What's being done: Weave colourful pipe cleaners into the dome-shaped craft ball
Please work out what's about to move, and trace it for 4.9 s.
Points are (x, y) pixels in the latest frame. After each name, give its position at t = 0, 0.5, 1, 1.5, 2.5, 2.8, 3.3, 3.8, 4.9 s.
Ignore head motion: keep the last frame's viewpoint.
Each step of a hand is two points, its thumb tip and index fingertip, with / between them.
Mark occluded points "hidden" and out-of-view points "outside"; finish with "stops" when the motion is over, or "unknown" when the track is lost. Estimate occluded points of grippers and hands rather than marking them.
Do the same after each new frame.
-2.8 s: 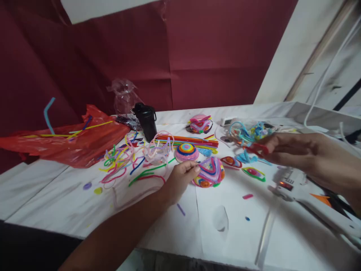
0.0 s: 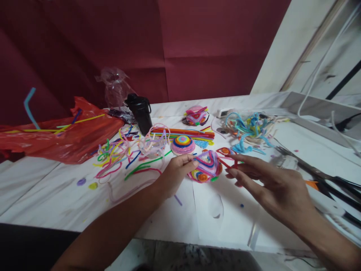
multicoloured pipe-cleaner dome craft: (205, 167) (204, 168) (205, 171) (205, 170) (204, 167) (206, 171) (205, 171) (204, 172) (201, 175)
small red pipe-cleaner loop: (228, 162) (221, 159) (218, 154) (215, 206) (219, 187) (214, 164) (207, 163) (206, 164) (201, 166)
right hand: (232, 172)/(230, 157) (229, 168)/(219, 155) (226, 161)/(215, 151) (231, 157)/(226, 161) (225, 183)/(226, 191) (224, 163)/(216, 164) (219, 155)/(208, 159) (219, 157)/(208, 162) (210, 170)/(207, 171)

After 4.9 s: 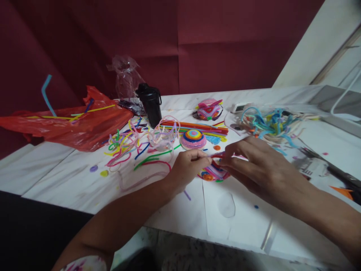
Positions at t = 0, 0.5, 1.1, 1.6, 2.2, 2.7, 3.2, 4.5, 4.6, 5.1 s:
multicoloured pipe-cleaner dome craft: (214, 171) (214, 171) (215, 171) (215, 172) (217, 174) (223, 179) (221, 180) (223, 180) stops
small red pipe-cleaner loop: (216, 162) (217, 164) (218, 163) (218, 165) (219, 167) (224, 172) (221, 174) (223, 172) (222, 172) (223, 169)
left hand: (213, 159)/(212, 163) (213, 159)/(211, 164) (213, 161)/(210, 166) (214, 162)/(212, 164) (213, 164)/(212, 166) (217, 169)/(214, 168) (221, 170)/(220, 173) (214, 171)/(220, 168) (214, 171)/(221, 168) (220, 177)/(222, 167)
right hand: (226, 166)/(221, 168) (225, 163)/(217, 161) (229, 160)/(213, 164) (225, 158)/(221, 164) (221, 161)/(221, 160) (228, 171)/(227, 154) (222, 173)/(224, 156) (229, 168)/(228, 162) (228, 168)/(227, 161) (228, 167)/(226, 158)

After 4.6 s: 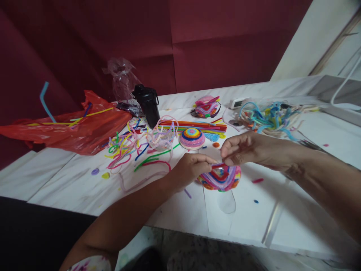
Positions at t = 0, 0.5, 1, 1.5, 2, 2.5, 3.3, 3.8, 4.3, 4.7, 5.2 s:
small red pipe-cleaner loop: (219, 169) (220, 166) (219, 164) (221, 162) (221, 162) (222, 163) (220, 164) (219, 164) stops
left hand: (212, 169)/(219, 165) (217, 174)/(221, 164) (216, 168)/(220, 159) (215, 165)/(219, 158) (215, 166)/(220, 159) (216, 167)/(221, 160) (217, 170)/(225, 161) (216, 170)/(228, 160) (214, 171)/(228, 162) (212, 173)/(226, 156) (215, 172)/(218, 143)
right hand: (224, 165)/(224, 158) (225, 164)/(224, 155) (228, 165)/(228, 155) (229, 156)/(223, 159) (235, 172)/(236, 172) (233, 171)/(234, 177) (233, 167)/(231, 171) (232, 168)/(230, 172) (234, 175)/(224, 168) (233, 165)/(233, 167) (234, 165)/(226, 164)

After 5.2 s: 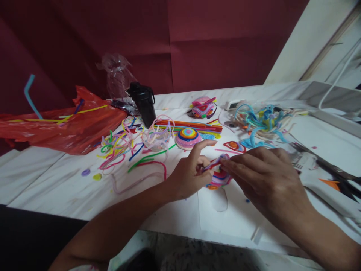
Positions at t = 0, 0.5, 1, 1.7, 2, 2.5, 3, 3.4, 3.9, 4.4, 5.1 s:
multicoloured pipe-cleaner dome craft: (218, 173) (217, 174) (215, 177) (211, 178) (211, 177) (211, 178) (209, 177) (207, 175) (207, 173) (206, 170) (206, 168)
small red pipe-cleaner loop: (213, 166) (216, 166) (215, 169) (213, 173) (212, 172) (213, 173) (211, 173) (209, 170) (208, 166) (205, 171) (204, 169)
left hand: (211, 174)/(215, 144) (215, 171)/(212, 143) (217, 170)/(210, 141) (208, 172)/(203, 141) (207, 171)/(201, 140) (208, 172)/(202, 139) (207, 170)/(202, 140) (206, 169)/(200, 138) (204, 172)/(201, 142) (200, 165)/(197, 139) (201, 164)/(195, 139)
right hand: (231, 167)/(222, 166) (226, 166)/(220, 164) (223, 168)/(217, 169) (224, 169)/(218, 169) (225, 167)/(217, 160) (225, 168)/(216, 164) (223, 169)/(222, 155) (215, 170)/(220, 162) (218, 169)/(218, 157) (230, 179)/(218, 175) (215, 183)/(206, 172)

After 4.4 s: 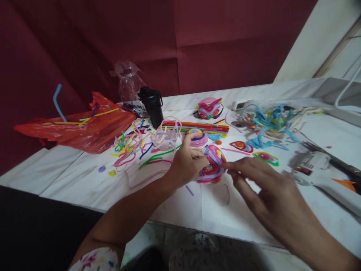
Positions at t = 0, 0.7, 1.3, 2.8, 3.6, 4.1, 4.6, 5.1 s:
multicoloured pipe-cleaner dome craft: (212, 166) (212, 164) (211, 165) (212, 164) (214, 169) (236, 186) (241, 191) (254, 194)
small red pipe-cleaner loop: (210, 166) (210, 165) (210, 165) (211, 158) (214, 158) (236, 171) (243, 179) (250, 179)
left hand: (206, 162)/(203, 138) (207, 161)/(202, 138) (207, 162)/(202, 138) (213, 172)/(216, 152) (212, 168)/(214, 138) (234, 182)/(238, 137) (241, 195)/(250, 141) (244, 190)/(246, 136)
right hand: (234, 174)/(223, 170) (220, 177)/(212, 168) (227, 175)/(221, 178) (221, 161)/(217, 162) (228, 165)/(224, 167) (262, 172)/(253, 177) (258, 176)/(263, 179) (264, 184)/(265, 166)

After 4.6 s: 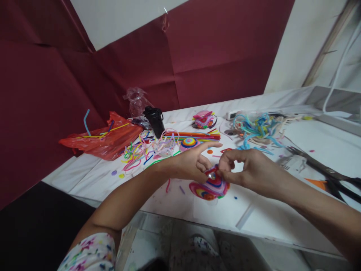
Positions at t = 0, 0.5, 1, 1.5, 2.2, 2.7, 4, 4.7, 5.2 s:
multicoloured pipe-cleaner dome craft: (210, 184) (215, 184) (219, 183) (221, 183) (219, 184) (219, 186) (219, 182) (219, 181) (218, 185)
left hand: (207, 184)/(221, 147) (207, 180)/(217, 143) (213, 176)/(219, 155) (217, 176)/(215, 153) (219, 172)/(215, 151) (219, 175)/(215, 152) (214, 174)/(209, 155) (222, 179)/(211, 151) (223, 182)/(212, 154)
right hand: (221, 172)/(226, 175) (217, 175)/(221, 163) (220, 174)/(227, 157) (220, 175)/(229, 159) (225, 174)/(226, 160) (221, 172)/(226, 161) (227, 168)/(225, 159) (219, 171)/(222, 158) (219, 172)/(219, 159)

